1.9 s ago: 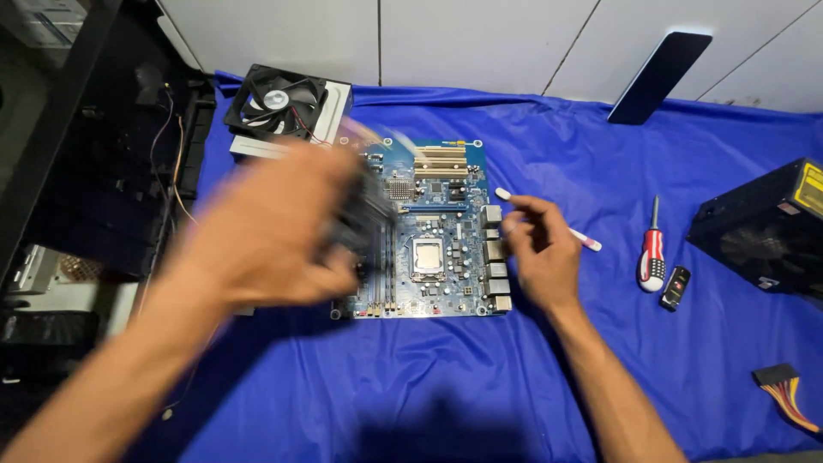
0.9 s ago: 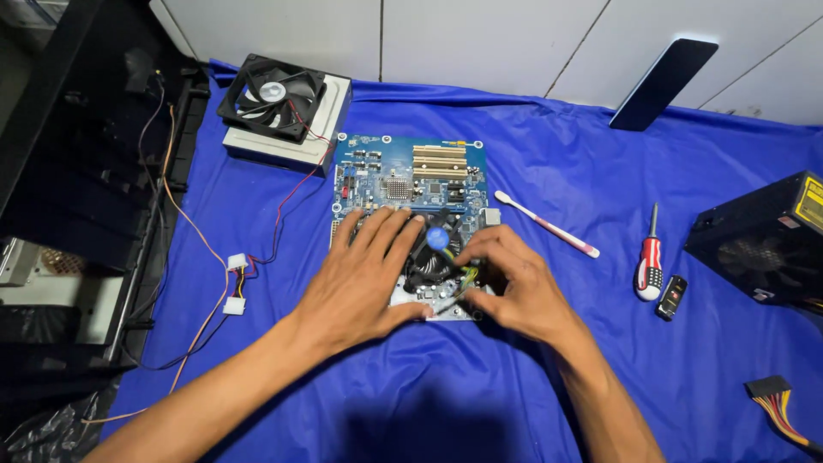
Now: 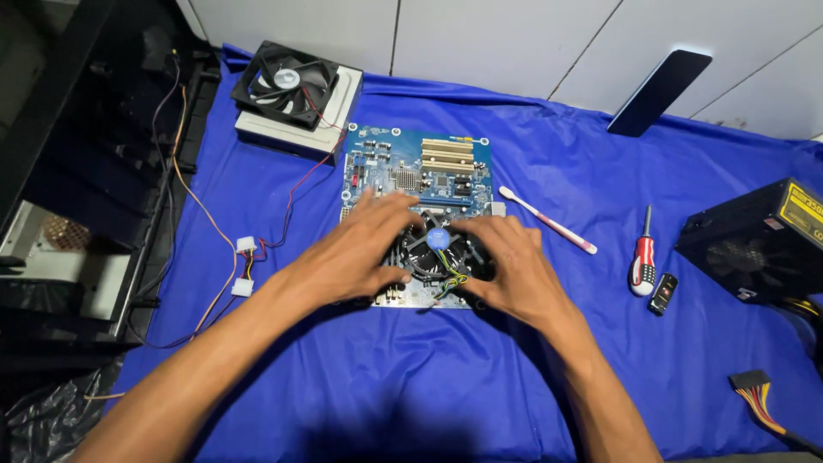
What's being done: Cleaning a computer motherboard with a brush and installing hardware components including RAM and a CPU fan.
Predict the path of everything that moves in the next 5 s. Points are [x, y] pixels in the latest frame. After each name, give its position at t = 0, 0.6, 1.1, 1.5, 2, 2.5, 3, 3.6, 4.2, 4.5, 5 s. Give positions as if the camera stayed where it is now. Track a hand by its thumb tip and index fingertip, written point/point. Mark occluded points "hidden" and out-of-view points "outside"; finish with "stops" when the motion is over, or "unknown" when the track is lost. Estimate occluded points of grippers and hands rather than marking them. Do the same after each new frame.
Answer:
left hand: [408, 274]/[421, 223] [405, 266]/[396, 253] [417, 272]/[409, 259] [416, 276]/[402, 261] [411, 276]/[402, 276] [413, 280]/[399, 275] [410, 277]/[400, 265] [408, 268]/[401, 270] [407, 209]/[409, 211] [395, 208]/[404, 206] [405, 208]/[415, 204]
right hand: [454, 288]/[453, 226] [468, 277]/[471, 266] [466, 275]/[469, 267] [463, 276]/[467, 266] [463, 274]/[475, 274] [485, 232]/[467, 212] [464, 227]/[457, 213] [466, 224]/[458, 209] [469, 215]/[459, 214] stops

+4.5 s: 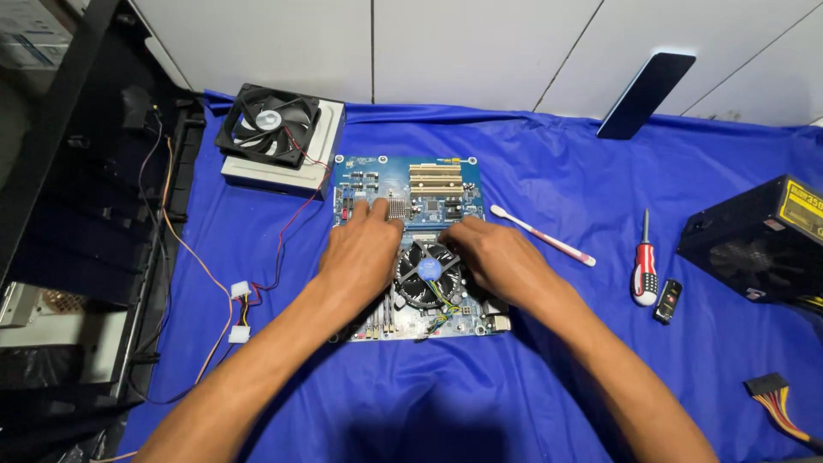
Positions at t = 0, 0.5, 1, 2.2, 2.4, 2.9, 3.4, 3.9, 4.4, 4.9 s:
left hand: [382, 244]/[393, 240] [392, 244]/[402, 239] [390, 246]/[400, 245] [388, 239]/[399, 238] [389, 240]/[402, 241] [395, 258]/[399, 254] [421, 333]/[421, 335] [403, 308]/[419, 296] [402, 319]/[418, 312] [401, 318]/[418, 312]
right hand: [468, 252]/[448, 244] [463, 248]/[452, 248] [466, 247]/[455, 250] [462, 245]/[448, 239] [458, 245]/[446, 238] [460, 291]/[464, 283] [439, 345]/[442, 327] [437, 339]/[441, 334] stops

